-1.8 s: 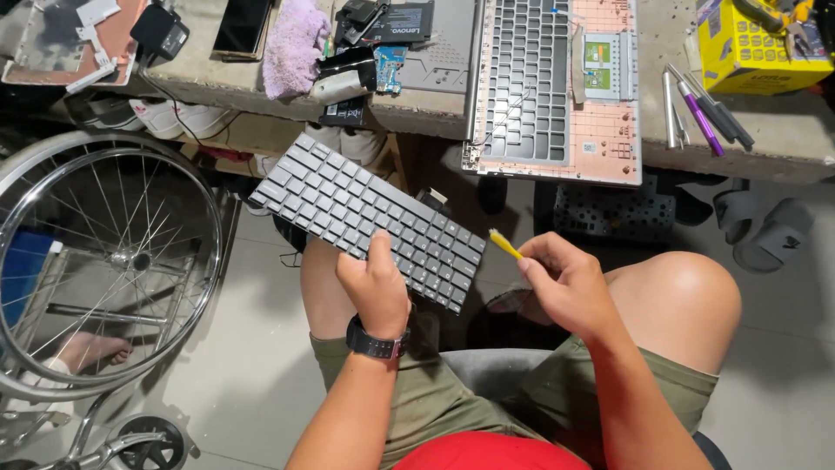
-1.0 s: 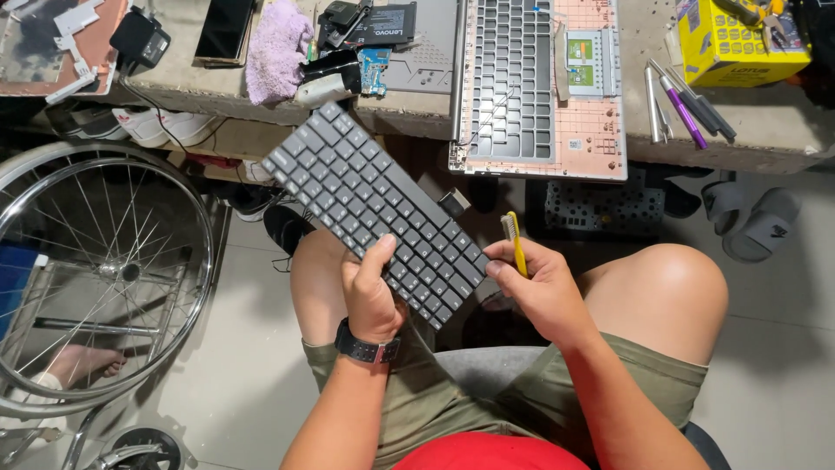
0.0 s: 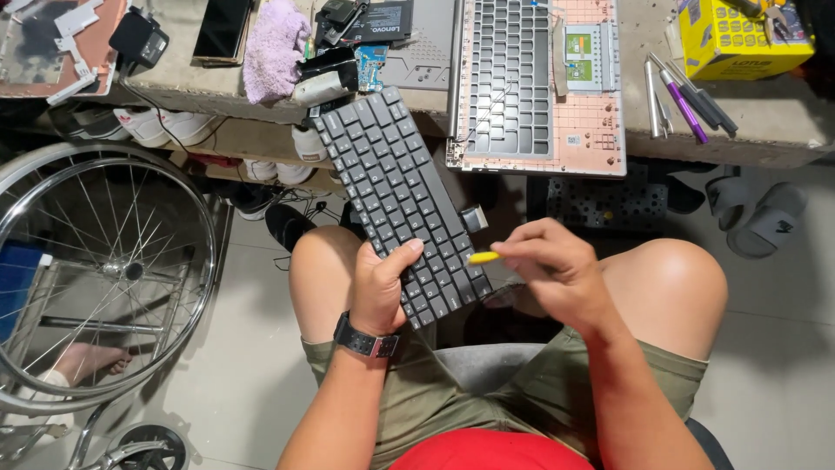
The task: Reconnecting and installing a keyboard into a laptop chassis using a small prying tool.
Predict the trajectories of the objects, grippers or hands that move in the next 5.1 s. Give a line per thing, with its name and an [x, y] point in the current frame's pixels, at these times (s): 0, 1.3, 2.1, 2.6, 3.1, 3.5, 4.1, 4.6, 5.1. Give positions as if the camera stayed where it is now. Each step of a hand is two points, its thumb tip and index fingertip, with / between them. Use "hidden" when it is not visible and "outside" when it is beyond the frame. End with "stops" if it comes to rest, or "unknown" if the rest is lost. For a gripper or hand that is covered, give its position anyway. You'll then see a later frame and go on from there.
grey laptop keyboard: [401, 208] [406, 213] [418, 218] [415, 226] [424, 246] [449, 261] [464, 284] [475, 292] [478, 304]
yellow toothbrush: [501, 256] [494, 270] [496, 263] [489, 257] [480, 257] [480, 255] [480, 257] [479, 243] [489, 226]
left hand: [422, 239]/[418, 229] [420, 238]/[412, 225] [447, 233]/[426, 240] [406, 233]/[402, 236] [410, 226]/[427, 221] [428, 232]/[445, 229] [426, 233]/[438, 236] [448, 245]/[461, 244] [469, 258]/[479, 264]
right hand: [507, 256]/[494, 251] [505, 263]/[493, 275] [497, 265]/[483, 261] [497, 263]/[488, 256] [484, 264]/[478, 266] [481, 259]/[474, 261] [480, 262]/[474, 264] [479, 249]/[472, 243] [492, 231]/[486, 225]

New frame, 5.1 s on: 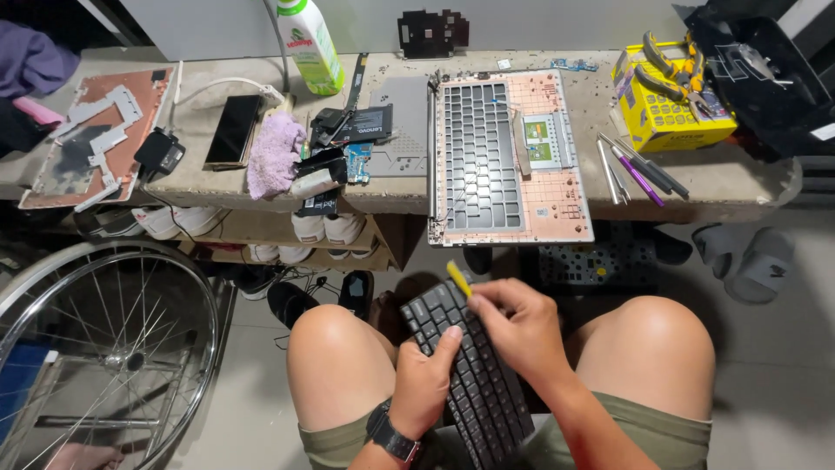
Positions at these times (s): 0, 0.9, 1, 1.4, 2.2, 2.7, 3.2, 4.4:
grey laptop keyboard: [470, 375] [469, 377] [470, 379] [472, 384] [458, 375] [459, 374] [462, 381] [453, 370]
yellow toothbrush: [471, 296] [495, 301] [497, 303] [502, 298] [495, 328] [486, 312] [486, 310] [489, 322]
left hand: [456, 328]/[468, 333] [443, 319]/[453, 310] [441, 320]/[452, 313] [447, 314]/[449, 317] [422, 311]/[424, 309] [442, 312]/[439, 319] [445, 314]/[444, 318] [433, 305]/[423, 315]
right hand: [475, 301]/[469, 295] [499, 309]/[495, 298] [502, 310]/[496, 298] [507, 303]/[500, 294] [502, 337]/[495, 343] [490, 316]/[479, 318] [490, 314]/[482, 316] [496, 333]/[484, 336]

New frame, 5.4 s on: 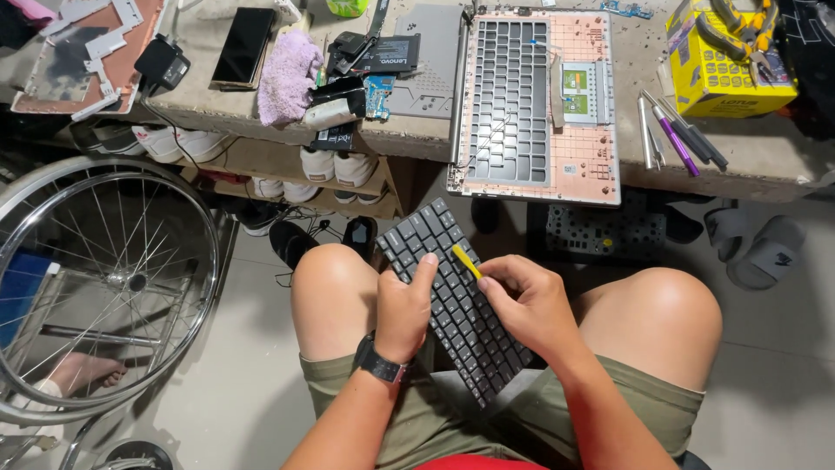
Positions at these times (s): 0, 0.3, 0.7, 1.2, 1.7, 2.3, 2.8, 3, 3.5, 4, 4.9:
grey laptop keyboard: [457, 299] [460, 303] [465, 311] [463, 310] [419, 273] [437, 279] [454, 293] [451, 294] [470, 311] [400, 250] [439, 273]
yellow toothbrush: [480, 277] [476, 273] [483, 273] [484, 272] [485, 309] [463, 286] [462, 277] [462, 282] [472, 260] [498, 289] [491, 259]
left hand: [452, 253]/[429, 264] [458, 250]/[441, 293] [468, 262]/[456, 301] [468, 260]/[452, 307] [421, 246]/[421, 264] [398, 245]/[410, 292] [425, 241]/[426, 298] [412, 248]/[409, 305] [455, 258]/[445, 311] [331, 228]/[352, 237] [390, 239]/[396, 284]
right hand: [483, 281]/[474, 269] [480, 278]/[469, 265] [482, 269]/[471, 257] [483, 267]/[475, 253] [485, 307]/[474, 297] [469, 285]/[457, 274] [470, 281]/[458, 268] [468, 287]/[457, 277] [479, 266]/[468, 253] [508, 293]/[493, 284] [489, 266]/[483, 251]

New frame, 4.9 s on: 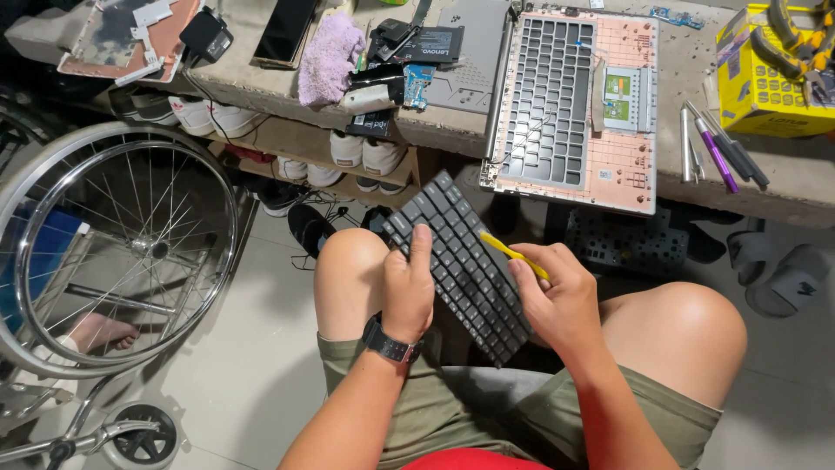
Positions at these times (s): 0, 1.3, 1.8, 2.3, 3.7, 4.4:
grey laptop keyboard: [463, 266] [499, 220] [435, 229] [432, 222] [396, 217] [390, 210]
yellow toothbrush: [517, 257] [619, 246] [564, 261] [593, 253] [572, 242] [543, 254]
left hand: [418, 228]/[419, 273] [512, 271]/[519, 268] [455, 247]/[467, 237] [439, 259]/[449, 275] [419, 226]/[419, 229] [428, 234]/[427, 230]
right hand: [514, 264]/[509, 248] [600, 235]/[597, 259] [526, 260]/[533, 256] [552, 254]/[550, 240] [575, 250]/[570, 226] [549, 265]/[540, 246]

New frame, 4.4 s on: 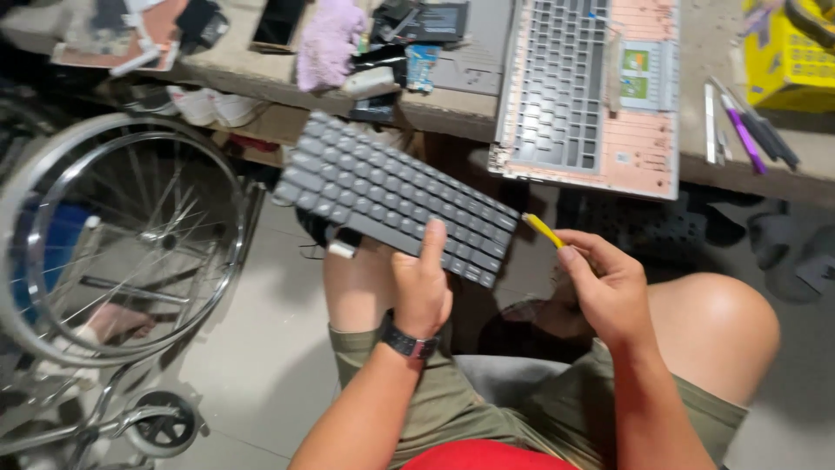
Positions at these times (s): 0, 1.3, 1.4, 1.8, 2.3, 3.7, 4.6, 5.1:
grey laptop keyboard: [398, 198] [507, 241] [510, 240] [517, 239] [518, 251] [456, 219] [467, 243] [472, 239]
yellow toothbrush: [557, 242] [575, 244] [578, 240] [583, 238] [583, 234] [524, 283] [521, 279] [522, 271]
left hand: [437, 223]/[436, 218] [526, 268]/[525, 262] [530, 264]/[530, 264] [527, 263]/[526, 278] [521, 269]/[508, 294] [473, 247]/[471, 218] [415, 229]/[508, 217] [426, 226]/[509, 218]
right hand: [563, 253]/[555, 234] [543, 254]/[535, 240] [550, 250]/[541, 237] [558, 246]/[548, 240] [564, 242]/[546, 235] [493, 291]/[493, 278] [506, 287]/[489, 274] [525, 283]/[498, 261]

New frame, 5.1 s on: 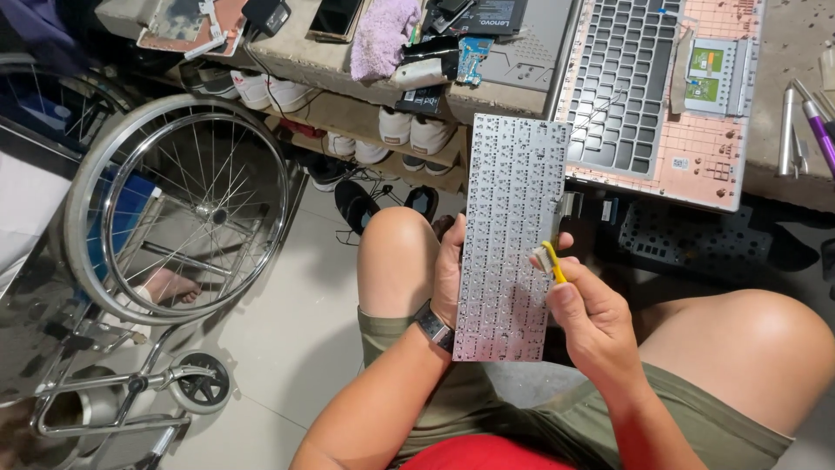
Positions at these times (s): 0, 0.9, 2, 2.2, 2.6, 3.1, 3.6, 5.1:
grey laptop keyboard: [509, 236] [455, 172] [518, 79] [511, 71] [475, 61] [470, 63] [475, 74] [476, 78]
yellow toothbrush: [558, 273] [552, 263] [686, 99] [678, 103] [639, 110] [594, 124] [599, 138] [589, 135]
left hand: [463, 219]/[550, 217] [398, 163]/[485, 128] [526, 122]/[526, 110] [536, 102]/[542, 98] [513, 83]/[523, 90] [512, 76]/[524, 91] [510, 98]/[521, 108] [513, 108]/[524, 118]
right hand: [560, 286]/[535, 261] [538, 271]/[531, 250] [669, 102]/[671, 71] [656, 97]/[671, 56] [627, 110]/[624, 80] [612, 134]/[592, 120] [626, 145]/[601, 135] [609, 141]/[586, 132]

